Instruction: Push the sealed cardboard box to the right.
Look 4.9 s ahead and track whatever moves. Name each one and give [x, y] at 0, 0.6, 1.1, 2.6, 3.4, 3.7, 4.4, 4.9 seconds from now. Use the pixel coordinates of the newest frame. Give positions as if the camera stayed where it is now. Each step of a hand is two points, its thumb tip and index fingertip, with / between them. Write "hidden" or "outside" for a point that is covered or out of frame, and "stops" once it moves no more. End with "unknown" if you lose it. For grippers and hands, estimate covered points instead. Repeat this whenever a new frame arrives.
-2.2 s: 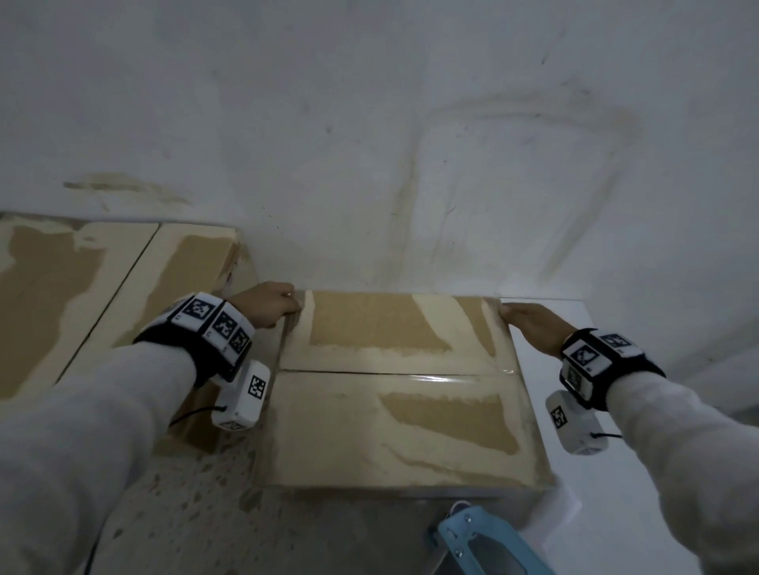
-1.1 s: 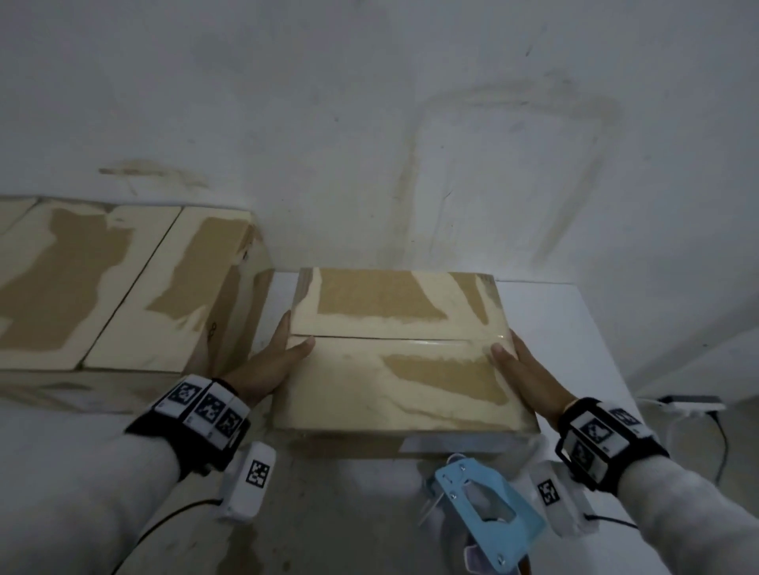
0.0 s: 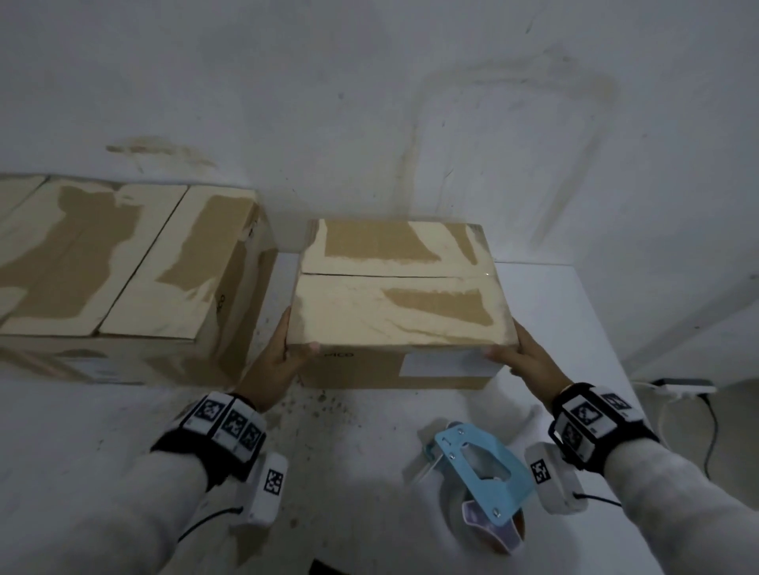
cardboard box with white label: [401, 301] [400, 300] [401, 301] [399, 287] [402, 284] [397, 285] stops
left hand: [316, 342]/[301, 303] [295, 352]/[287, 328] [280, 347]/[271, 356] [305, 315]/[279, 294] [396, 293]/[365, 256] [379, 286]/[343, 249] [354, 287]/[312, 243] [366, 310]/[324, 250]
right hand: [480, 349]/[484, 313] [504, 360]/[507, 332] [520, 356]/[532, 362] [512, 317]/[522, 301] [368, 292]/[379, 258] [433, 280]/[455, 251] [452, 275]/[469, 245] [429, 307]/[448, 262]

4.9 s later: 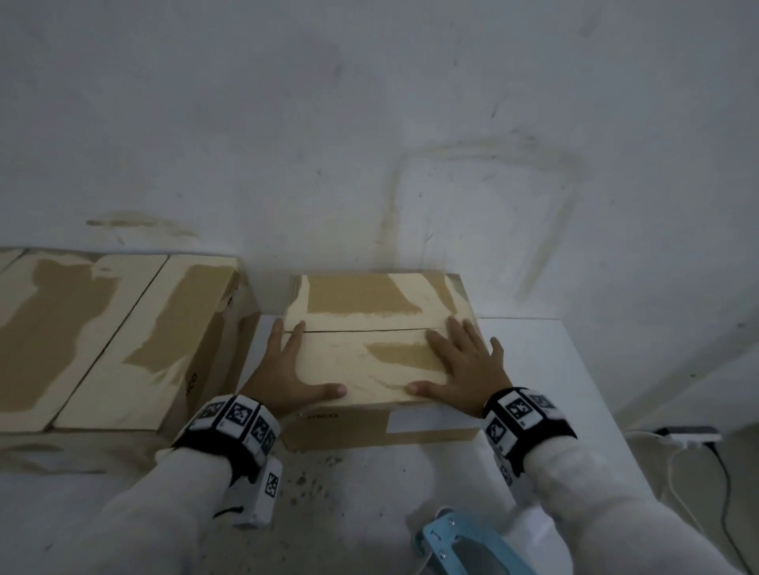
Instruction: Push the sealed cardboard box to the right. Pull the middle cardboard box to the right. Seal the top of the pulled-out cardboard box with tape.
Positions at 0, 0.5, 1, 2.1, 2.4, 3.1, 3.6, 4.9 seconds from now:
cardboard box with white label: [379, 353] [456, 345] [468, 338] [479, 336] stops
cardboard box with torn patches: [121, 353] [121, 353] [121, 353] [136, 348] [150, 361] [253, 428] [260, 447] [177, 497]
blue tape dispenser: [477, 549] [477, 549] [477, 549] [477, 549] [477, 549] [477, 549] [464, 555] [202, 311]
left hand: [345, 387]/[302, 321] [435, 370]/[390, 306] [458, 365]/[409, 307] [105, 449]/[103, 366] [164, 456]/[173, 370] [335, 505]/[317, 426] [347, 515]/[321, 435] [84, 301]/[169, 353]
right hand: [409, 385]/[430, 329] [502, 395]/[506, 325] [518, 391]/[521, 322] [148, 441]/[142, 385] [223, 428]/[204, 386] [439, 483]/[404, 432] outside/[489, 541] [195, 405]/[206, 393]

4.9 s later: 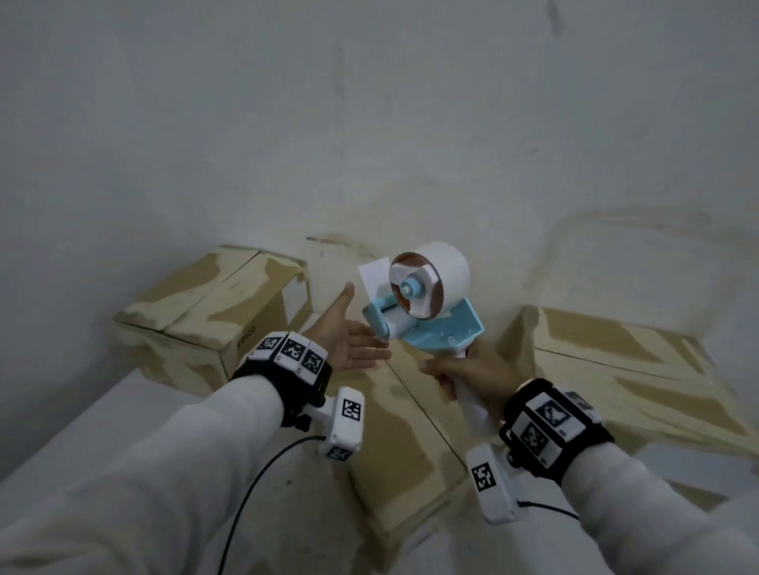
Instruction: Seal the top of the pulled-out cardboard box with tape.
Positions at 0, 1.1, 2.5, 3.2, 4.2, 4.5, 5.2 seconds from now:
cardboard box with torn patches: [403, 433] [374, 398] [381, 429] [387, 421] [372, 385] [374, 381] [391, 389]
blue tape dispenser: [427, 306] [395, 302] [382, 315] [447, 399] [466, 418] [468, 417] [502, 476]
left hand: [356, 284]/[383, 335] [349, 305]/[355, 307] [351, 335]/[354, 338] [349, 336]/[359, 320] [422, 454]/[378, 379] [425, 455]/[432, 388] [438, 425]/[435, 385]
right hand: [421, 370]/[432, 362] [383, 345]/[399, 359] [382, 361]/[390, 366] [445, 454]/[452, 465] [469, 489]/[474, 487] [471, 495]/[477, 500] [503, 551]/[509, 543]

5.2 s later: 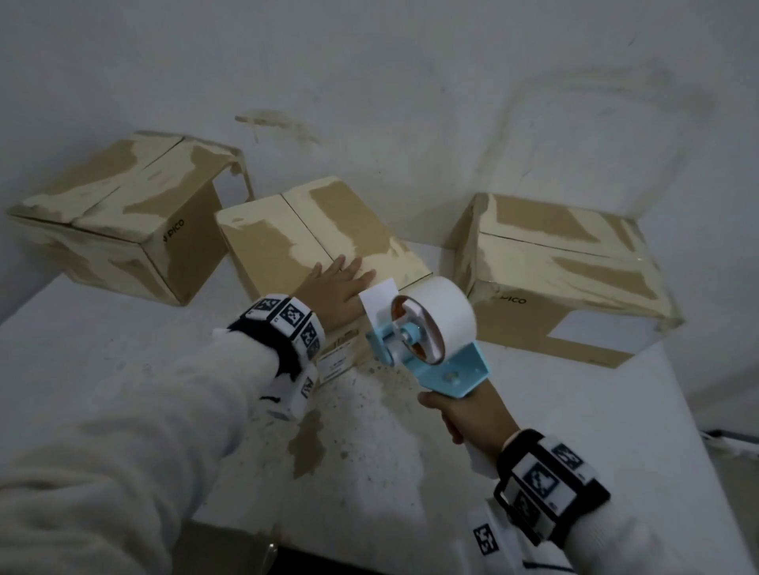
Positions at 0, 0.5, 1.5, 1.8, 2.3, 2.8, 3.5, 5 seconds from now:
cardboard box with torn patches: [314, 261] [320, 252] [300, 251] [268, 234] [268, 234] [268, 234] [282, 231] [320, 240]
blue tape dispenser: [429, 340] [425, 335] [376, 210] [343, 208] [318, 224] [318, 252] [295, 252] [387, 296]
left hand: [373, 301]/[373, 267] [374, 307]/[362, 262] [295, 289]/[328, 256] [267, 179]/[300, 214] [268, 232]/[275, 234] [222, 233]/[215, 223] [222, 258]/[220, 266] [322, 288]/[307, 248]
right hand: [423, 399]/[430, 392] [418, 399]/[432, 396] [374, 275]/[384, 275] [345, 270]/[354, 265] [318, 280]/[329, 284] [328, 306]/[333, 306] [315, 304]/[310, 294] [413, 348]/[422, 346]

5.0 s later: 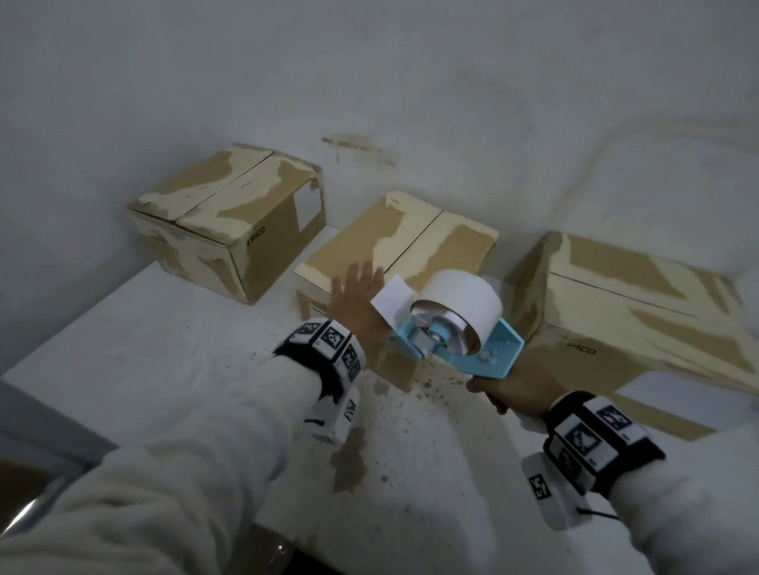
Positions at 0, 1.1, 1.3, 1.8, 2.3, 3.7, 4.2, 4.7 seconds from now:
cardboard box with torn patches: [397, 267] [407, 278] [406, 279] [400, 275] [398, 276] [389, 328] [389, 328] [391, 318]
blue tape dispenser: [453, 328] [503, 360] [503, 366] [478, 362] [501, 353] [539, 253] [524, 290] [520, 300]
left hand: [385, 309]/[375, 269] [428, 349]/[401, 296] [426, 350]/[402, 296] [419, 344]/[400, 297] [420, 345]/[403, 293] [477, 239]/[483, 237] [468, 217]/[471, 205] [469, 240]/[469, 245]
right hand: [472, 385]/[485, 386] [520, 423]/[524, 413] [524, 429]/[529, 418] [494, 426]/[501, 424] [501, 416]/[519, 417] [500, 310]/[508, 312] [484, 337]/[492, 345] [484, 343]/[490, 347]

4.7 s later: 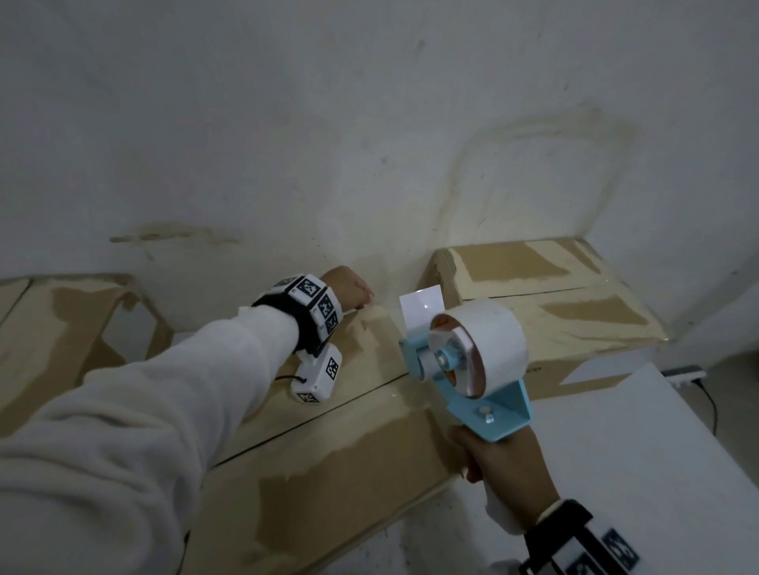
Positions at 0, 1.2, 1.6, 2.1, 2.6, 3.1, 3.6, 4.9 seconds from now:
cardboard box with torn patches: [326, 441] [340, 442] [319, 466] [295, 438] [272, 433] [277, 434] [274, 433] [304, 421]
blue tape dispenser: [470, 368] [487, 389] [505, 408] [495, 395] [503, 402] [524, 445] [498, 425] [490, 525]
left hand: [370, 300]/[371, 303] [391, 346]/[368, 305] [413, 422]/[392, 338] [442, 456]/[433, 360] [418, 436]/[407, 355] [434, 398]/[410, 351] [427, 403]/[408, 349] [464, 418]/[423, 356]
right hand: [455, 435]/[472, 448] [499, 477]/[504, 469] [509, 492]/[515, 491] [507, 481]/[515, 477] [526, 496]/[539, 496] [541, 535]/[554, 535] [503, 509]/[532, 510] [534, 504]/[501, 473]

